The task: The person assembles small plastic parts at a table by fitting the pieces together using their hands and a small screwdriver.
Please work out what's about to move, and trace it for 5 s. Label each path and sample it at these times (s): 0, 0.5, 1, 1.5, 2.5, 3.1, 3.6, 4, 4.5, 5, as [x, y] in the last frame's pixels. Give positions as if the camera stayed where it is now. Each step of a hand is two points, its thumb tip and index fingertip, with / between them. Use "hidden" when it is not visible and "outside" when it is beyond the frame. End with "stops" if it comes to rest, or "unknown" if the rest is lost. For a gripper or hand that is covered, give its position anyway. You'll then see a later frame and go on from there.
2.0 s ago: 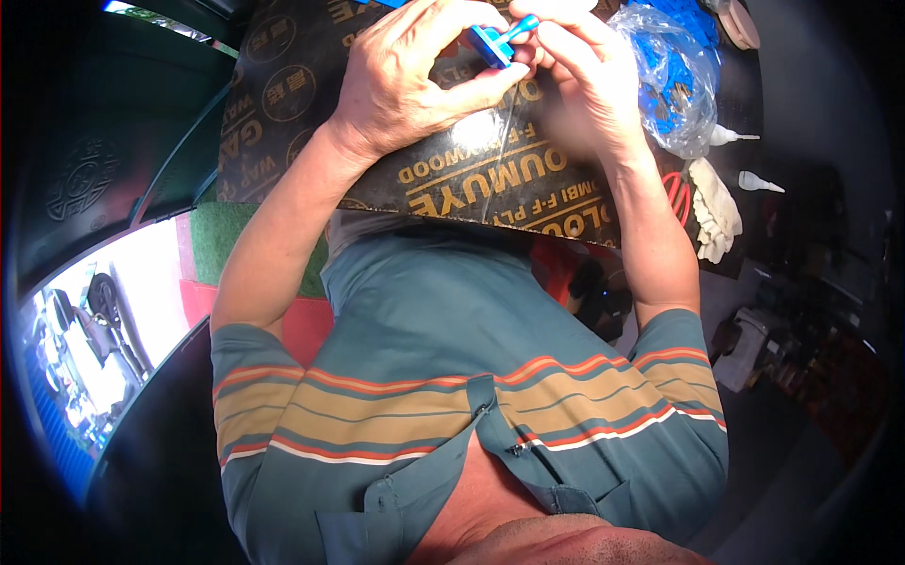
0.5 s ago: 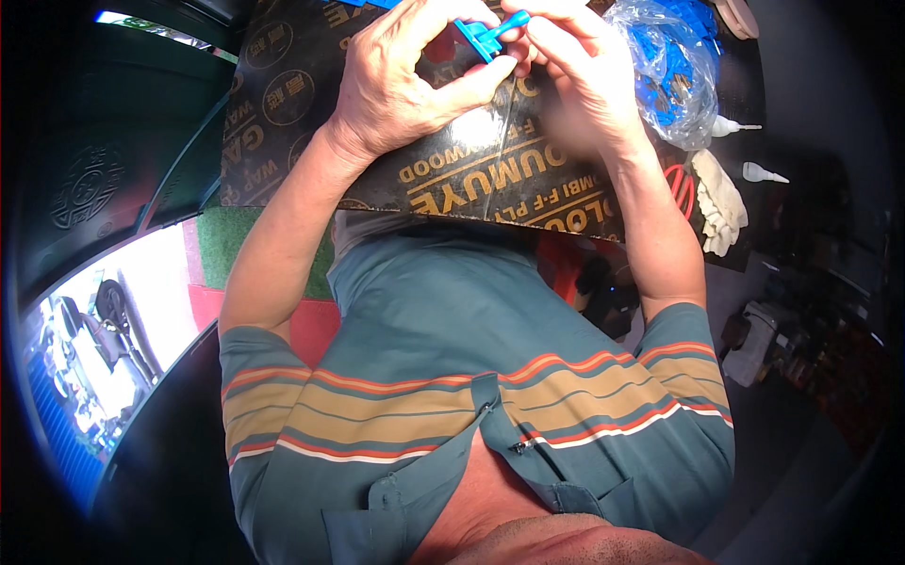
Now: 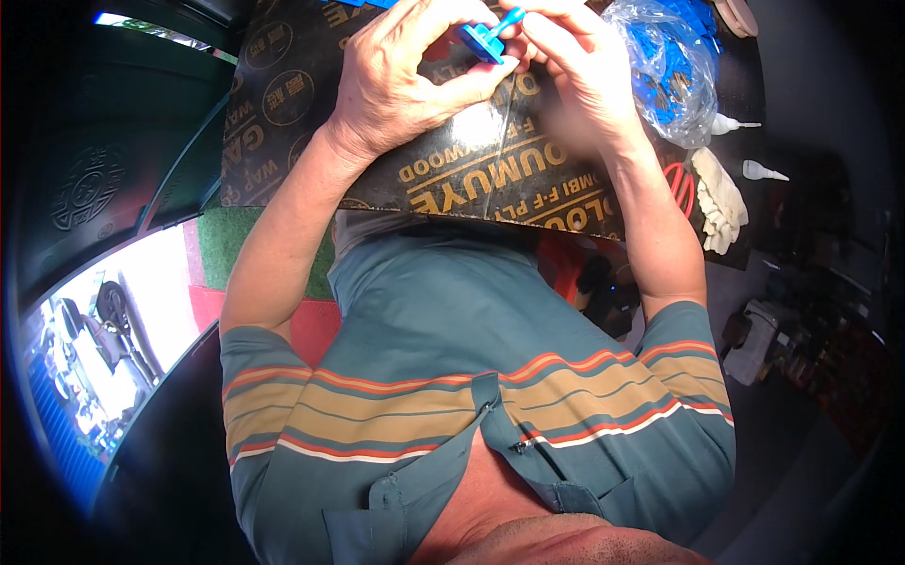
blue plastic base plate with stem: [486, 40] [481, 33] [470, 33] [458, 36] [458, 32] [493, 22] [490, 24] [487, 30] [497, 37] [514, 21]
left hand: [495, 60]/[493, 24] [497, 65]/[487, 34] [485, 55]/[486, 14] [475, 49]/[479, 16] [470, 45]/[481, 20] [502, 35]/[509, 13] [510, 36]/[517, 16] [507, 31]/[512, 22] [524, 46]/[525, 35] [516, 41]/[533, 14]
right hand: [521, 21]/[504, 9] [525, 23]/[507, 12] [512, 23]/[498, 11] [495, 37]/[490, 24] [496, 36]/[490, 17] [529, 26]/[524, 13] [561, 10]/outside [690, 45]/[694, 45] [673, 57]/[679, 55] [685, 42]/[698, 42]

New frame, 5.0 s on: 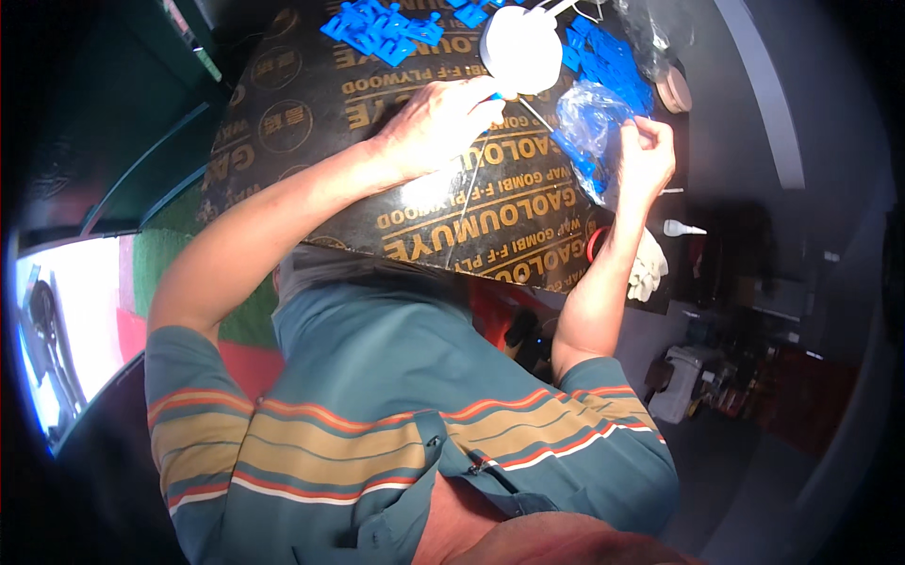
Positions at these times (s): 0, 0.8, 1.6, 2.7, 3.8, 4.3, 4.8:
blue plastic base plate with stem: [493, 97] [477, 95] [481, 98] [484, 101] [485, 100] [486, 96] [476, 93]
right hand: [625, 123]/[637, 122] [519, 108]/[513, 92] [532, 107]/[531, 92] [531, 111]/[536, 96] [531, 112]/[533, 98] stops

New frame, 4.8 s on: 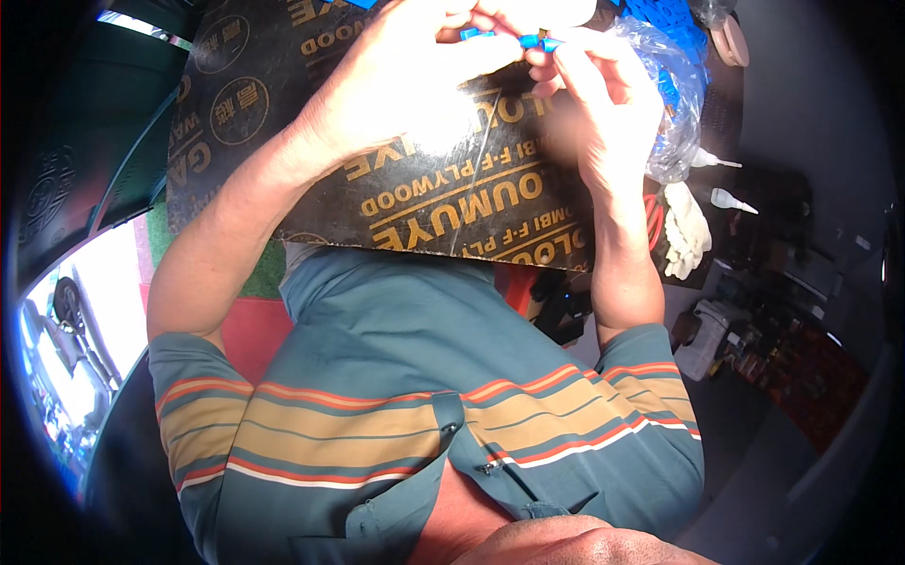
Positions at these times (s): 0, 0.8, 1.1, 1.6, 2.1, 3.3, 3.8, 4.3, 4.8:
blue plastic base plate with stem: [479, 35] [489, 78] [484, 74] [475, 38] [483, 43] [479, 42] [467, 38] [462, 40] [478, 80]
left hand: [514, 45]/[519, 37] [520, 58]/[533, 49] [509, 38]/[524, 41] [518, 53]/[530, 43] [514, 59]/[528, 44] [511, 59]/[526, 44] [512, 59]/[524, 43] [514, 54]/[521, 51] [511, 48]/[517, 58]
right hand: [560, 58]/[558, 39] [571, 61]/[566, 45] [571, 61]/[566, 44] [559, 59]/[558, 44] [556, 60]/[558, 42] [552, 61]/[554, 44] [544, 60]/[548, 42] stops

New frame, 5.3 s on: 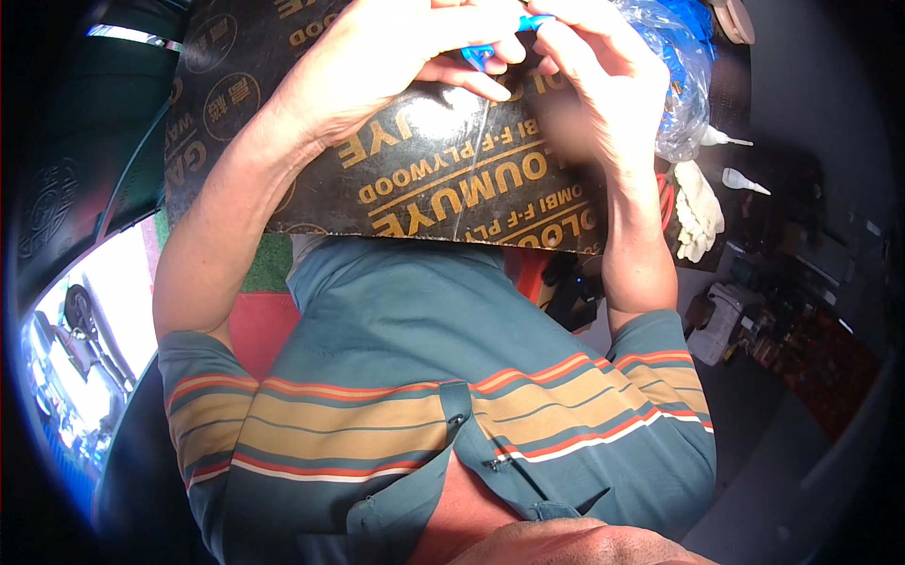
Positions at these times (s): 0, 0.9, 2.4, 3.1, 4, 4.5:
blue plastic base plate with stem: [478, 55] [479, 66] [475, 83] stops
small blue tapered plastic piece: [540, 21] [543, 31] [536, 45] stops
left hand: [504, 17]/[516, 28] [497, 25]/[513, 34] [500, 44]/[505, 37] [494, 39]/[499, 34] stops
right hand: [540, 37]/[542, 13] [536, 47]/[537, 25] [527, 56]/[528, 47] [528, 57]/[526, 43] [526, 56]/[521, 44] [526, 58]/[518, 43]

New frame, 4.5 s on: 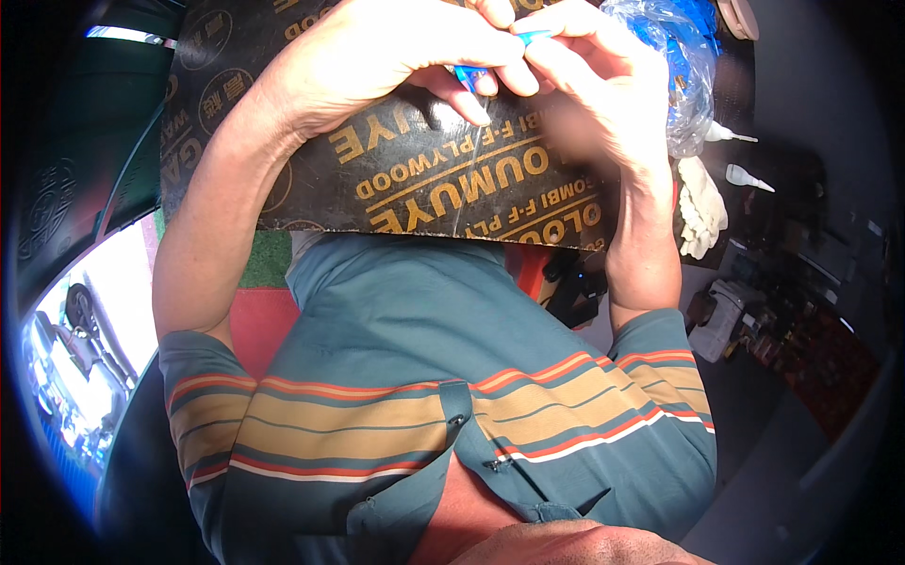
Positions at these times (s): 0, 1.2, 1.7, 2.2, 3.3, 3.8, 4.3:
left hand: [494, 32]/[496, 25] [499, 31]/[508, 38] [497, 28]/[512, 37] unknown
right hand: [528, 50]/[520, 34] [544, 36]/[538, 23] [545, 36]/[543, 19] [542, 38]/[540, 22] [537, 40]/[537, 28] [543, 48]/[542, 32] [545, 59]/[547, 37]

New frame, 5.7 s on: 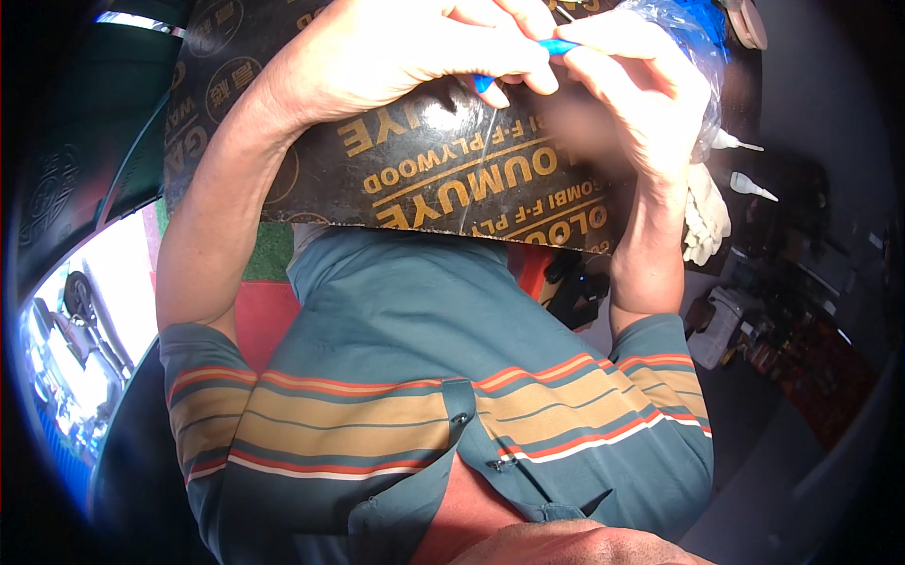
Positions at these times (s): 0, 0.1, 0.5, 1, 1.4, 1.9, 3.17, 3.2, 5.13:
blue plastic base plate with stem: [484, 82] [483, 82] [480, 77] [478, 65] stops

